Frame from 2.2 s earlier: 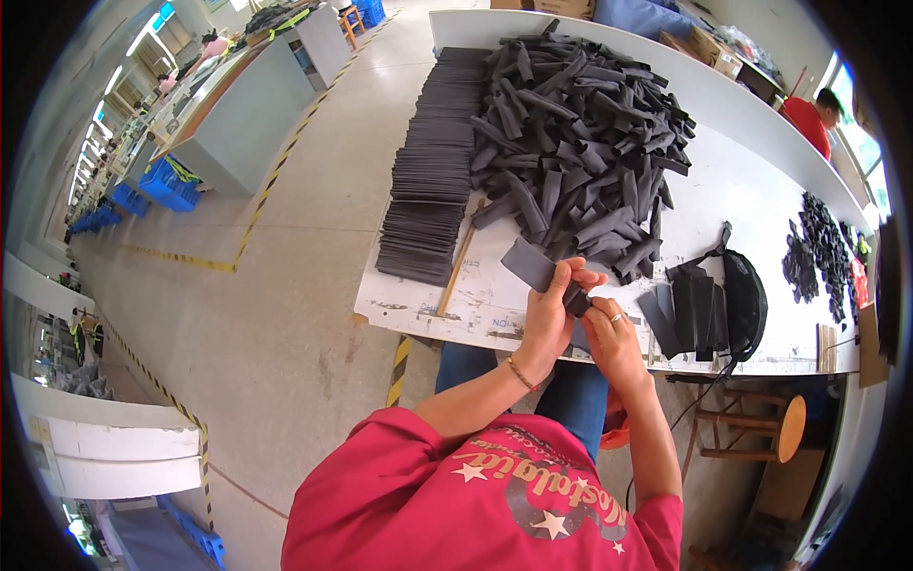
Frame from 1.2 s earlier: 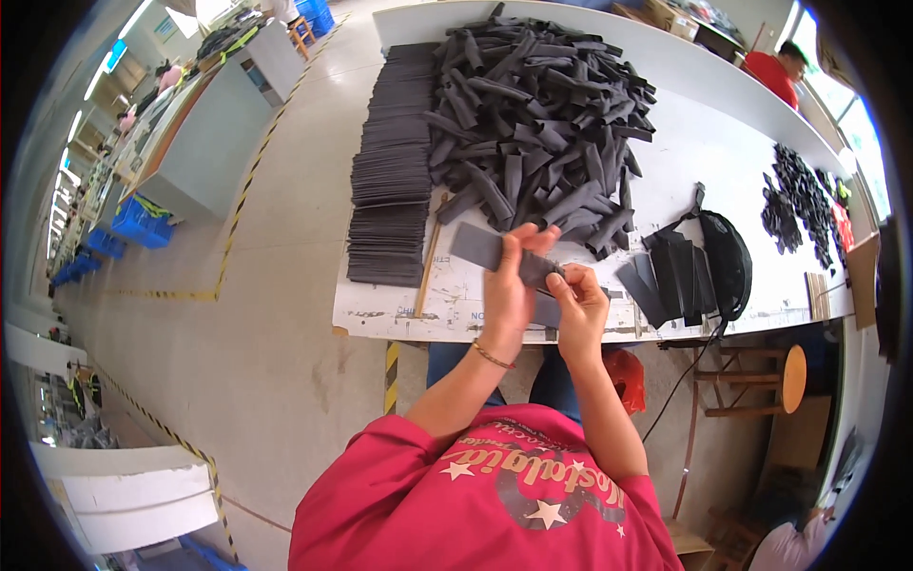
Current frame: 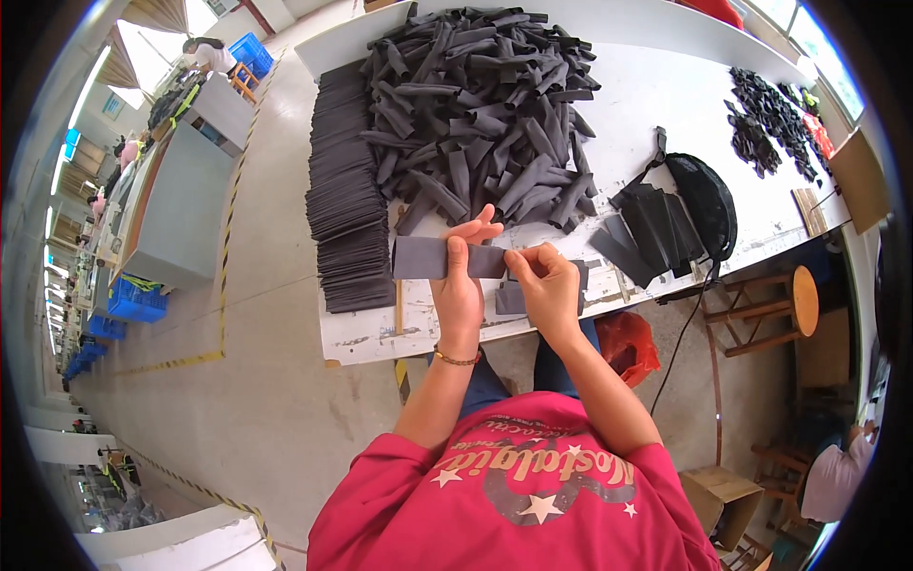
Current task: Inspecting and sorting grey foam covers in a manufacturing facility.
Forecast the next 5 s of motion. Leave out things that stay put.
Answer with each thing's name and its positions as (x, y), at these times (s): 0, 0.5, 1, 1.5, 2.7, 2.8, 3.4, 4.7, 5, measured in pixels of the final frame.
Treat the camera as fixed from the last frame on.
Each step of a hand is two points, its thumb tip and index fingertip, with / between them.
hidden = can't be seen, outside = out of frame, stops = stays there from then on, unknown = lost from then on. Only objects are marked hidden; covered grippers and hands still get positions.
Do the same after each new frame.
grey fabric sleeve: (449, 258) (444, 258) (455, 259) (490, 252) (536, 271) stops
grey fabric sleeve: (439, 194) (439, 194) (439, 194) (439, 194) (441, 196) (444, 196) (468, 230) (466, 236) (462, 247)
flat dark insert strip: hidden hidden hidden hidden (605, 244) (602, 248) (573, 269) (537, 278) (531, 276)
left hand: (451, 238)/(477, 223) (435, 238)/(459, 221) (445, 238)/(468, 225) (458, 246)/(481, 242) (434, 193)/(434, 199) (437, 195)/(437, 199) (471, 226)/(474, 223) (512, 233)/(529, 228) (495, 233)/(515, 229)
right hand: (509, 255)/(514, 259) (518, 260)/(514, 268) (515, 273)/(515, 274) (544, 278)/(534, 265) (606, 259)/(617, 248) (606, 262)/(613, 253) (578, 283)/(592, 268) (535, 286)/(541, 262) (540, 296)/(544, 275)

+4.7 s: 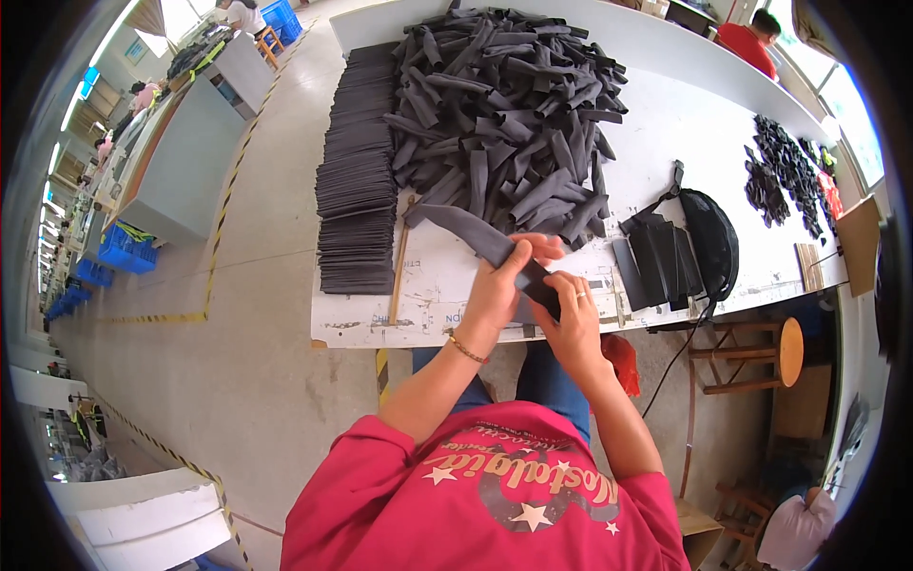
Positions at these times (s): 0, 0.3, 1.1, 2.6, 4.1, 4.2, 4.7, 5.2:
grey fabric sleeve: (481, 237) (474, 247) (491, 252) (462, 243) (553, 284) stops
grey fabric sleeve: (478, 178) (478, 178) (478, 178) (478, 178) (478, 178) (478, 178) (455, 185) (467, 221)
left hand: (525, 241)/(543, 239) (508, 238)/(529, 237) (505, 229)/(530, 223) (454, 216)/(483, 199) (462, 225)/(465, 223) (458, 210)/(458, 208) (447, 189)/(443, 190) (467, 217)/(468, 219)
right hand: (539, 297)/(548, 275) (542, 307)/(550, 288) (555, 292)/(559, 286) (561, 265)/(553, 266) (587, 284)/(588, 284) (590, 283)/(596, 277) (618, 278)/(621, 271) (631, 278)/(639, 270)

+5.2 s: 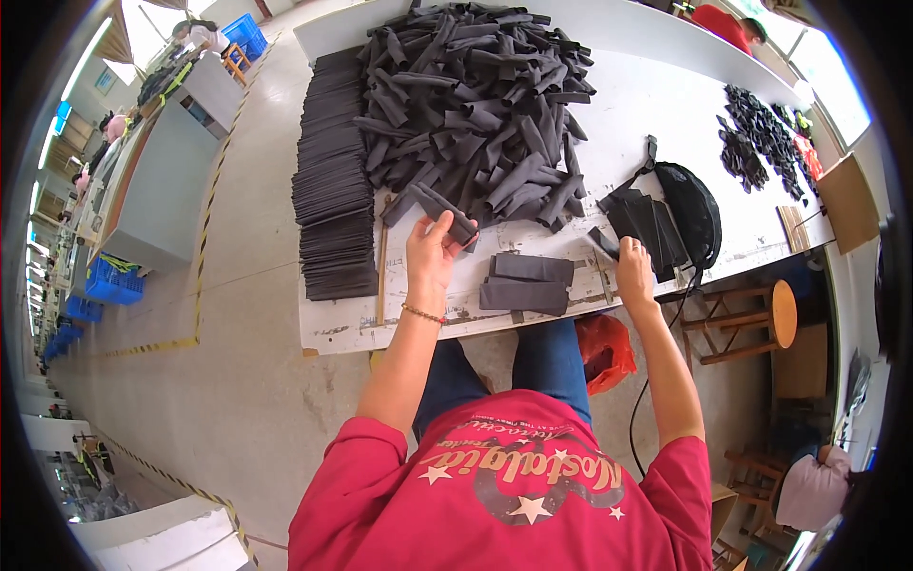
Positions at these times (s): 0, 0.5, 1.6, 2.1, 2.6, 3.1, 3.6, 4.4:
grey fabric sleeve: (444, 213) (459, 220) (477, 218) (466, 213) (462, 235) (473, 243) stops
flat dark insert strip: (605, 246) (586, 271) stops
flat dark insert strip: hidden (606, 240) (540, 256) (526, 271) (515, 272) (526, 272) hidden hidden
left hand: (444, 210)/(446, 212) (462, 216)/(470, 212) (502, 227)/(502, 207) (504, 222)/(517, 211) (498, 233)/(517, 230) (505, 236)/(528, 233) (486, 223)/(508, 214) (474, 220)/(497, 207)
right hand: (615, 255)/(622, 247) (602, 256)/(615, 246) (529, 268)/(542, 234) (531, 290)/(537, 265) (513, 288)/(518, 267) (528, 292)/(534, 271) (535, 277)/(540, 269) (519, 262)/(526, 262)

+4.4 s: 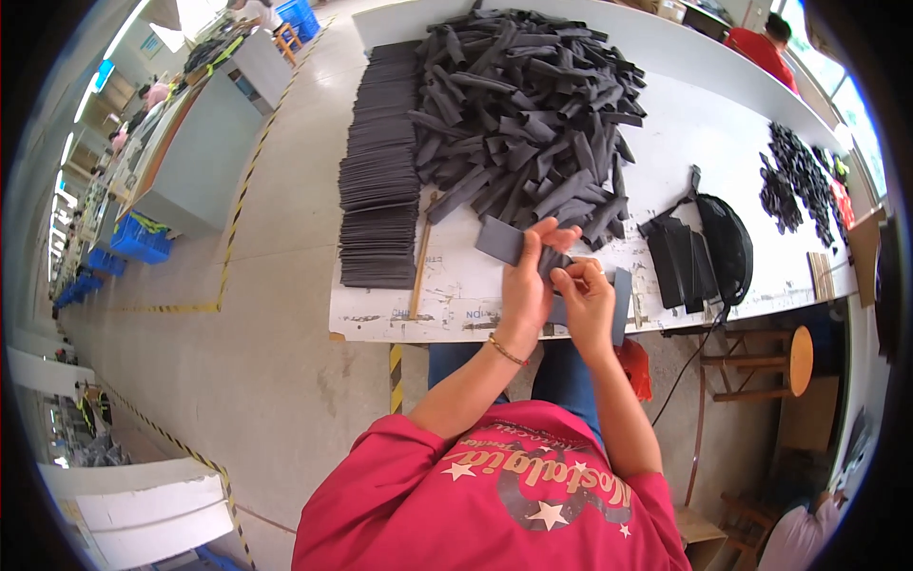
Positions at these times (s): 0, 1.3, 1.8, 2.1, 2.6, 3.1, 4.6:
grey fabric sleeve: (522, 248) (530, 259) (528, 253) (541, 257) (566, 264) (577, 281) (577, 281)
grey fabric sleeve: (458, 196) (458, 196) (458, 196) (458, 196) (458, 196) (458, 196) (485, 223)
flat dark insert strip: (621, 304) (621, 304) (621, 304) (621, 304) (621, 300) (622, 297) (554, 290)
left hand: (524, 230)/(547, 221) (489, 227)/(501, 227) (476, 221)/(491, 218) (492, 237)/(502, 243) (515, 251)/(523, 256) (459, 197)/(453, 191) (482, 225)/(489, 221)
right hand: (560, 278)/(567, 278) (575, 263)/(573, 268) (573, 288)/(574, 283) (591, 287)/(583, 273) (603, 273)/(602, 271) (611, 308)/(630, 298) (558, 310)/(566, 277)

